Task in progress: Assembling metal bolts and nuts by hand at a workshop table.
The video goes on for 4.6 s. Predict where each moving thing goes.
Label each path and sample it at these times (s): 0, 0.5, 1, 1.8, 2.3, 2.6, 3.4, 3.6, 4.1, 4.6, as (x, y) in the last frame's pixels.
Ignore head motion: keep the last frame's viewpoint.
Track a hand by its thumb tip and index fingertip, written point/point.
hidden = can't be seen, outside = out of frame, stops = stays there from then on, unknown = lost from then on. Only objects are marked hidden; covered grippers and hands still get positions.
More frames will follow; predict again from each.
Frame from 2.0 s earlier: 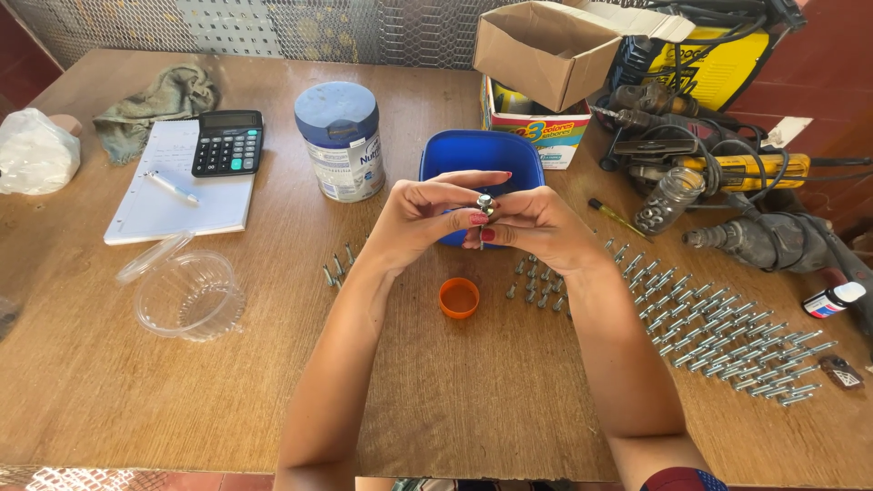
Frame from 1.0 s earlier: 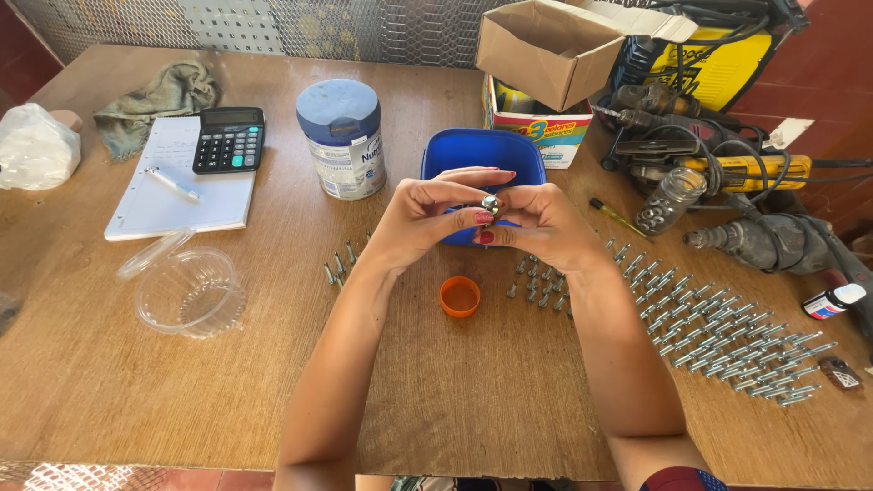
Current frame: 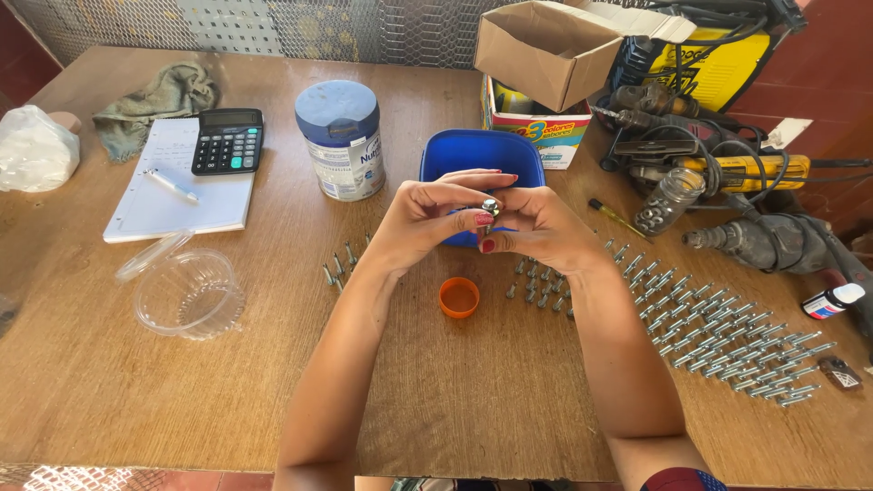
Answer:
silver bolt with fitted washer: (488, 214) (486, 215) (488, 215) (484, 213) (481, 213) (483, 214) (485, 208) (487, 209) (489, 206) (483, 176)
left hand: (493, 219)/(502, 207) (490, 216)/(497, 201) (493, 221)/(500, 206) (490, 216)/(497, 204) (488, 218)/(495, 203) (490, 221)/(494, 206) (484, 212)/(491, 197) (486, 216)/(496, 200) (489, 216)/(497, 188) (472, 198)/(473, 166)
right hand: (475, 246)/(469, 219) (482, 234)/(471, 223) (474, 248)/(461, 223) (468, 241)/(467, 217) (466, 242)/(464, 230) (468, 243)/(478, 231) (466, 235)/(464, 228) (465, 238)/(469, 229) (481, 229)/(478, 219) (488, 182)/(486, 170)

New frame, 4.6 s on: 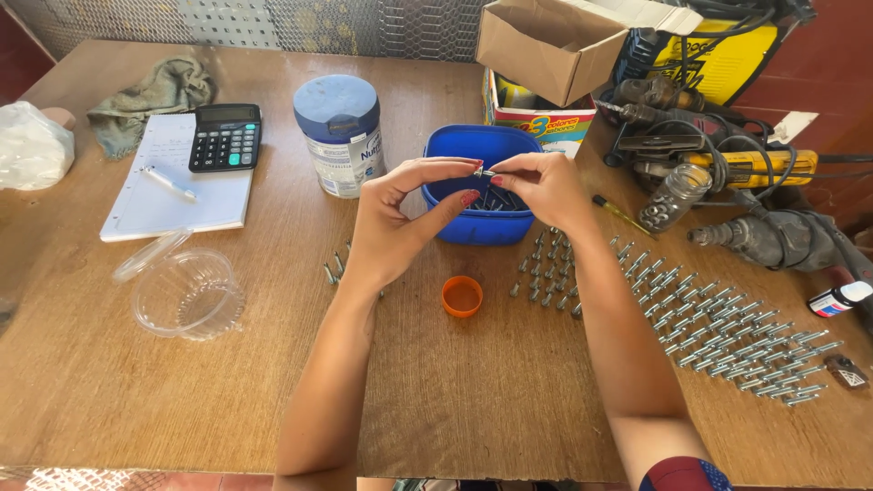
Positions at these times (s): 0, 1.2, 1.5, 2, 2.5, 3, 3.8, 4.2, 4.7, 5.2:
orange plastic cap: (461, 296) (461, 296) (461, 296) (461, 296) (461, 296) (459, 294) (479, 298) (494, 313) stops
small clear jar of washers: (674, 196) (674, 196) (674, 196) (674, 196) (669, 198) (692, 168) (528, 264) stops
left hand: (476, 198)/(477, 165) (475, 202)/(480, 180) (476, 207)/(479, 182) (497, 226)/(502, 203) (500, 307)/(498, 261) (480, 317)/(460, 260) (492, 324)/(458, 254) (509, 341)/(481, 267) stops
right hand: (491, 179)/(489, 167) (489, 184)/(484, 178) (489, 177)/(485, 173) (668, 137)/(718, 116) (650, 189)/(690, 183) (702, 152)/(744, 135) (528, 282)/(541, 239) (522, 287)/(513, 263) (522, 290)/(504, 277) (523, 291)/(503, 278)

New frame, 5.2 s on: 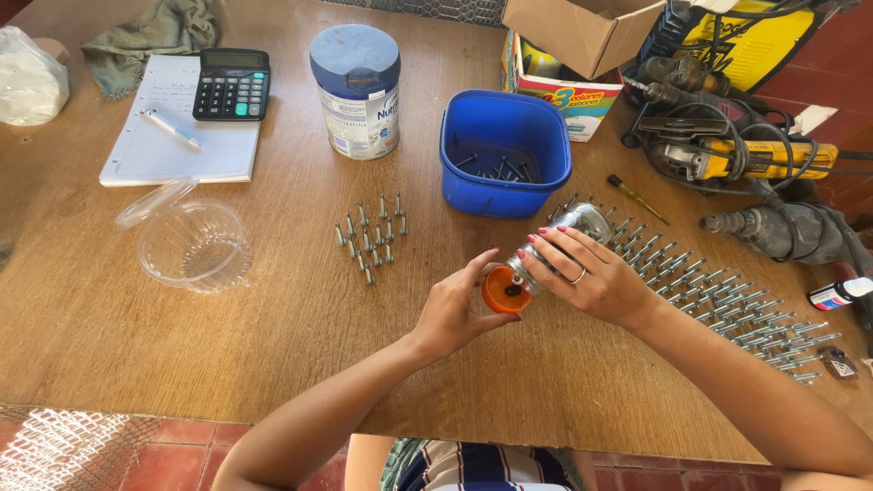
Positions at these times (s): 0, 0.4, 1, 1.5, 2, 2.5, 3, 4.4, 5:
small clear jar of washers: (559, 247) (560, 249) (560, 255) (561, 251) (597, 224) (689, 155) (689, 170) (699, 175) (699, 175)
silver bolt: (404, 224) (404, 224) (404, 224) (404, 224) (404, 224) (404, 224) (404, 224) (405, 225) (469, 214)
left hand: (518, 319)/(497, 246) (518, 320)/(497, 248) (517, 320)/(496, 262) (519, 318)/(496, 264) (511, 312)/(486, 254) (506, 327)/(493, 264) (499, 319)/(488, 263) (496, 298)/(497, 289) (495, 299)/(499, 275)
right hand: (539, 269)/(520, 254) (536, 274)/(518, 257) (538, 278)/(516, 261) (540, 278)/(522, 256) (569, 247)/(600, 184) (665, 151)/(719, 130) (671, 161)/(720, 157) (406, 221)/(403, 213) (469, 213)/(467, 205)

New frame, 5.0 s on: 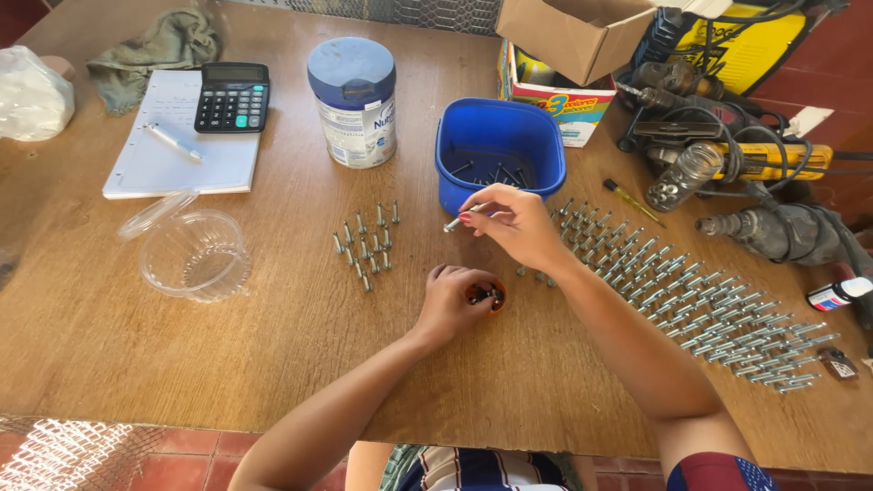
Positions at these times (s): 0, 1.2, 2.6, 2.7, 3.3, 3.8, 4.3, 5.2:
silver bolt: (462, 218) (562, 206) (565, 221) (562, 221) (557, 209) stops
black and metal washer: hidden (531, 197) (544, 220) (540, 217) (531, 210) (534, 218) (535, 210) (532, 210)
left hand: (493, 302)/(496, 278) (525, 206)/(530, 185) (533, 230)/(553, 206) (536, 230)/(549, 194) (523, 224)/(536, 197) stops
right hand: (464, 218)/(462, 209) (565, 218)/(559, 199) (578, 225)/(558, 207) (573, 225)/(556, 207) (576, 219)/(552, 197) (579, 211)/(555, 195) (569, 213)/(564, 195) (569, 219)/(570, 201)

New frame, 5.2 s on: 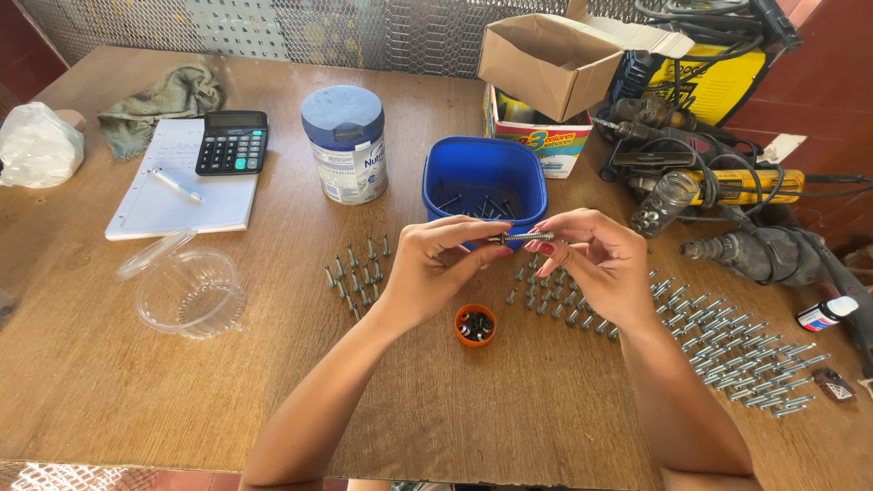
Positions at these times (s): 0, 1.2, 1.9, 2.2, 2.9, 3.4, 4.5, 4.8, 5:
silver bolt: (524, 237) (518, 241) (521, 247) (516, 251) (517, 246) (517, 254) (514, 242) stops
black and metal washer: (503, 237) (501, 243) (507, 247) (507, 252) (504, 246) (507, 255) (504, 242) stops
right hand: (541, 245)/(540, 228) (539, 247)/(531, 237) (534, 253)/(537, 236) (538, 247)/(534, 256) (528, 252)/(533, 238) (542, 241)/(539, 283) (535, 241)/(528, 234) stops

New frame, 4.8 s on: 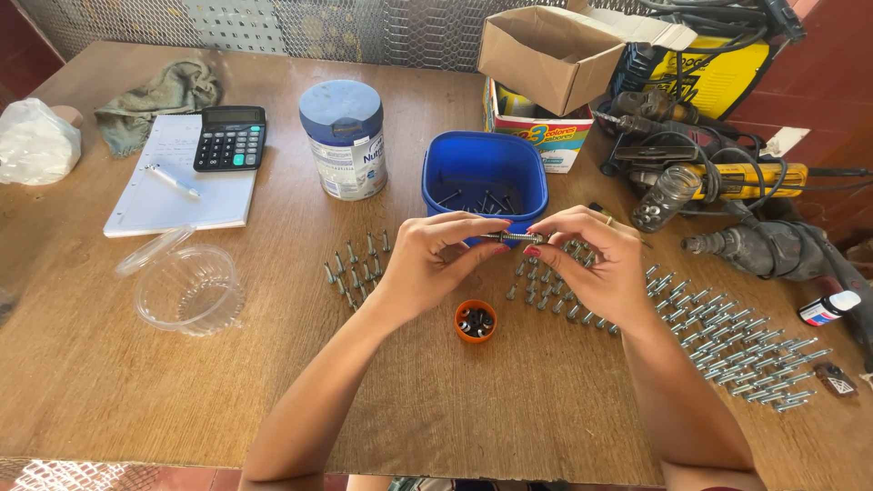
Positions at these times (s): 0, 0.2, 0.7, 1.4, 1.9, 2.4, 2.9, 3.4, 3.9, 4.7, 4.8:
black and metal washer: (502, 237) (503, 240) (504, 238) (506, 242) (505, 240) (506, 241) (509, 245) (510, 247) stops
left hand: (500, 246)/(511, 224) (500, 248)/(512, 227) (499, 246)/(513, 225) (502, 253)/(515, 231) (501, 251)/(512, 230) (501, 253)/(513, 232) (505, 256)/(517, 235) (505, 258)/(517, 237) stops
right hand: (532, 245)/(534, 229) (532, 244)/(531, 234) (527, 249)/(532, 221) (539, 237)/(530, 249) (530, 246)/(530, 232) (531, 250)/(530, 222) (532, 245)/(529, 240) (530, 254)/(536, 234) (537, 243)/(537, 271) (534, 245)/(532, 259) (539, 243)/(533, 259)

